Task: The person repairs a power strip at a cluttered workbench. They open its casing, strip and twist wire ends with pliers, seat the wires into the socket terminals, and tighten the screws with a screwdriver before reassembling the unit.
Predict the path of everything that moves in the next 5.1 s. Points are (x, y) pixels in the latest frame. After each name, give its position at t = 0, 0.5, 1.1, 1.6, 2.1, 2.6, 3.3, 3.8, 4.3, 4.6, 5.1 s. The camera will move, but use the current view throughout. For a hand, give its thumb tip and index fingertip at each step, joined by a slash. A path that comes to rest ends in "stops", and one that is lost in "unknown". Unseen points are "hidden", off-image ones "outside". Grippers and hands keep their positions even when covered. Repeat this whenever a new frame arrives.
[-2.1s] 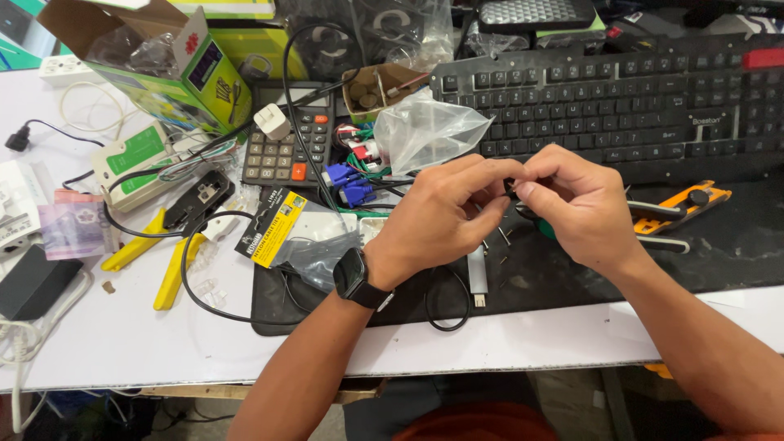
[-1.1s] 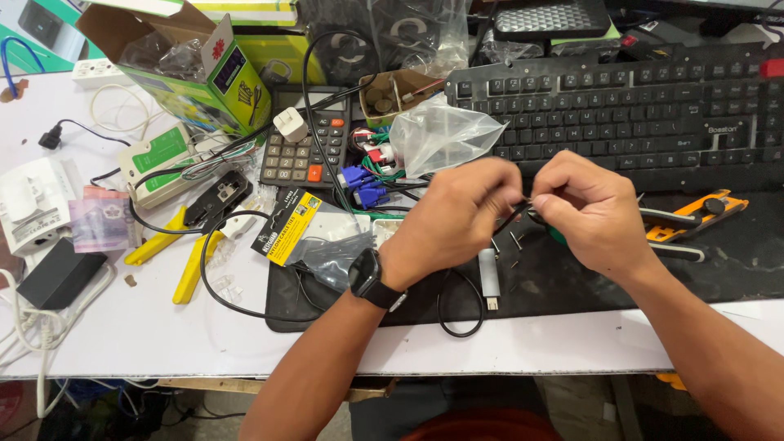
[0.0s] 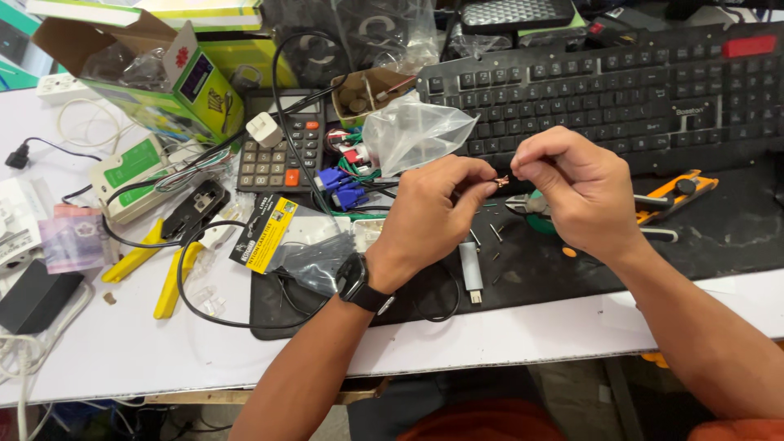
left hand: (492, 187)/(492, 174) (501, 191)/(498, 176) (498, 194)/(499, 182) (497, 200)/(500, 186) (491, 201)/(492, 194) (488, 205)/(489, 203) (487, 207)/(486, 207) (486, 200)/(492, 202) (487, 199)/(490, 206) (495, 199)/(493, 201) (490, 194)/(488, 190)
right hand: (524, 165)/(523, 160) (521, 179)/(523, 160) (518, 185)/(517, 155) (511, 191)/(509, 185) (507, 213)/(496, 188) (500, 212)/(497, 192) (503, 210)/(499, 196) (506, 201)/(507, 194) (503, 200)/(503, 193) (509, 203)/(511, 199) (511, 193)/(511, 189)

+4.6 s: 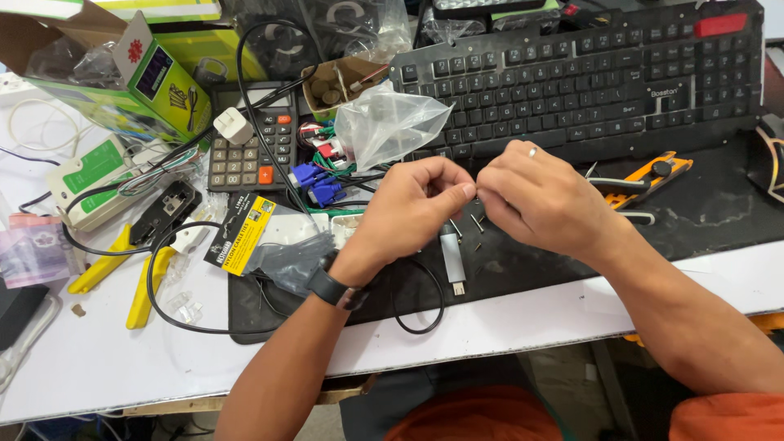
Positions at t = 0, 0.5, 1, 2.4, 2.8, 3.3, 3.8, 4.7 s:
black power cable: (440, 292) (435, 281) (436, 284) (323, 286) (334, 279) (332, 288) (337, 301) (337, 301)
white power strip base with brass terminals: (344, 228) (344, 228) (344, 228) (374, 241) (425, 169) (394, 201) (374, 261) (419, 284)
gray USB stick: (452, 260) (452, 260) (452, 260) (452, 260) (452, 260) (452, 260) (434, 220) (529, 124)
left hand: (472, 187)/(471, 190) (467, 183)/(464, 178) (470, 195)/(468, 188) (362, 156)/(355, 145) (377, 156)/(366, 141) (385, 199)/(379, 181) (367, 261)/(372, 232) (363, 208)/(358, 187)
right hand: (486, 191)/(488, 187) (488, 181)/(488, 177) (495, 176)/(494, 184) (415, 264)/(405, 233) (439, 210)/(462, 184) (441, 256)/(432, 245) (454, 234)/(437, 216) (546, 124)/(515, 102)

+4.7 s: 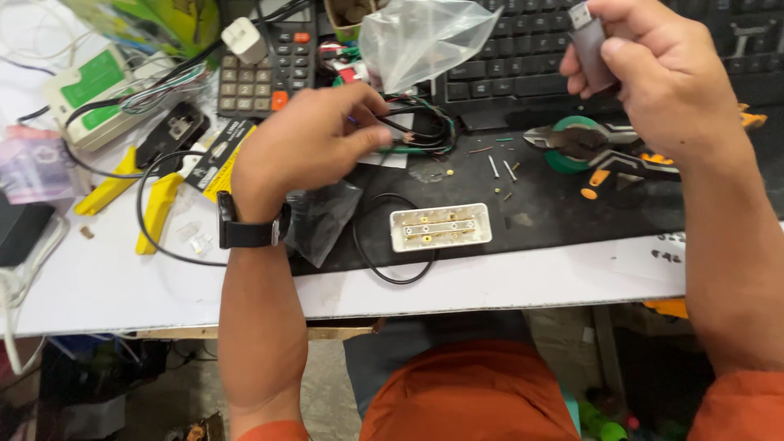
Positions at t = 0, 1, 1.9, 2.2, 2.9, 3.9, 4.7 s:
black power cable: (356, 235) (394, 224) (224, 262) (224, 262) (224, 262) hidden hidden
white power strip base with brass terminals: (440, 227) (440, 227) (440, 227) (440, 227) (389, 160) (407, 192) (407, 192)
gray USB stick: (592, 49) hidden (476, 151) (422, 168) (439, 171) (704, 129) hidden
gray and black pliers: (600, 147) (740, 105) (605, 141) stops
bag of cable ties with yellow label: (228, 167) (228, 167) (175, 153) (166, 147) (187, 135) (211, 179) (211, 179)
left hand: (388, 140)/(382, 116) (403, 101)/(387, 98) (225, 199)/(230, 153) (193, 205)/(198, 159) (216, 185)/(205, 147) (567, 176)/(564, 169) (567, 121)/(567, 119)
right hand: (613, 49)/(579, 19) (711, 153)/(710, 81) (475, 181)/(455, 140) (420, 201)/(404, 163) (424, 191)/(433, 158) (688, 161)/(717, 123) (694, 170)/(711, 145)

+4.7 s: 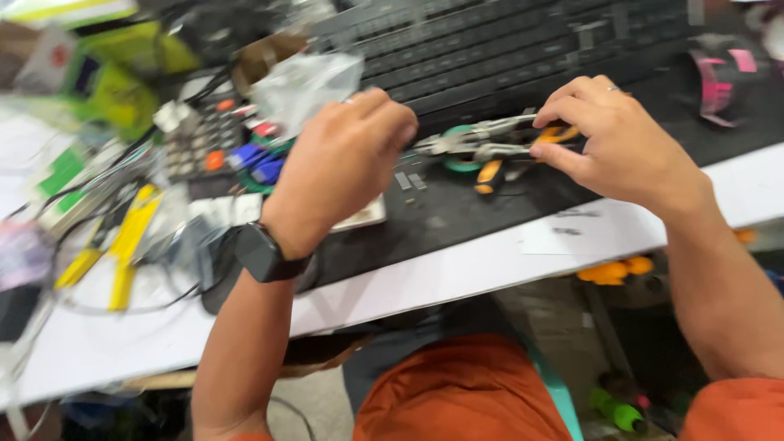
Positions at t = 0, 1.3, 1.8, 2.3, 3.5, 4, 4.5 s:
black power cable: hidden (187, 259) (216, 285) (215, 304) (229, 288) (228, 285) (225, 279)
white power strip base with brass terminals: (365, 214) (314, 191) (335, 204) (309, 210) (316, 197) (314, 179) (310, 178)
left hand: (403, 135)/(402, 133) (260, 177)/(264, 166) (313, 193)/(308, 183) (321, 204)/(317, 198) (326, 213)/(327, 198) (323, 189)/(323, 176) (317, 186)/(318, 177)
right hand: (540, 151)/(546, 127) (364, 214)/(334, 171) (383, 221)/(354, 185) (355, 216)/(345, 206) (353, 224)/(338, 204) (356, 203)/(331, 186) (345, 203)/(328, 176)

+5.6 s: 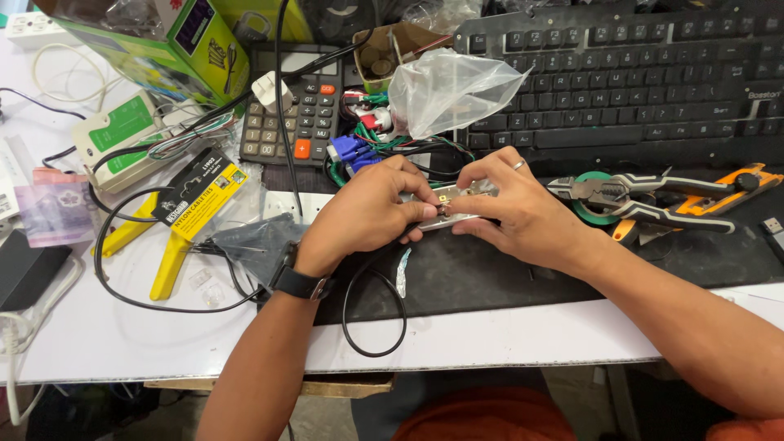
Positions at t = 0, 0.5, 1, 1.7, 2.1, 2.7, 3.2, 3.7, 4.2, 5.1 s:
black power cable: (344, 312) (347, 326) (347, 334) (350, 341) (352, 343) (353, 342) stops
white power strip base with brass terminals: (448, 206) (452, 205) (457, 205) (452, 206) (473, 208) (477, 211) (473, 209) (470, 209) (470, 210) (462, 212)
gray and black pliers: (627, 197) (627, 197) (627, 197) (627, 197) (627, 197) (627, 197) (566, 173) (659, 215) stops
orange and black screwdriver: (624, 230) (624, 230) (624, 230) (624, 230) (624, 230) (617, 241) (581, 216) (567, 211) (513, 135) (471, 182)
left hand: (433, 210)/(432, 212) (434, 208)/(424, 207) (434, 206)/(440, 196) (431, 235)/(447, 214) (441, 238)/(443, 225) (444, 241)/(447, 227) (441, 238)/(444, 224) (438, 238)/(442, 227) (437, 238)/(439, 227) (439, 232)/(446, 220)
right hand: (457, 234)/(450, 214) (459, 237)/(445, 216) (459, 235)/(450, 217) (472, 236)/(451, 217) (578, 192)/(567, 188) (635, 251)/(603, 245) (578, 244)/(552, 217) (569, 226)/(533, 192) (511, 167)/(513, 99) (469, 210)/(467, 167)

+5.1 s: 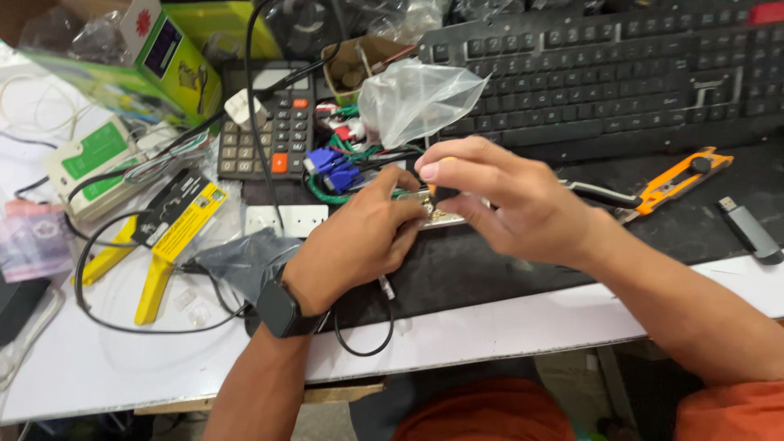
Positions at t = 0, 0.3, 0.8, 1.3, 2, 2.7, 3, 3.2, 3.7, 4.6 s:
orange and black screwdriver: (441, 181) (439, 174) (449, 176) (452, 183) (452, 190) (458, 173) stops
right hand: (443, 208)/(435, 168) (428, 212)/(439, 161) (456, 199)/(458, 163) (454, 201)/(459, 174) (462, 207)/(459, 183) (466, 194)/(462, 161) (457, 210)/(461, 171) (451, 204)/(455, 170) (459, 198)/(458, 164) (466, 191)/(471, 162)

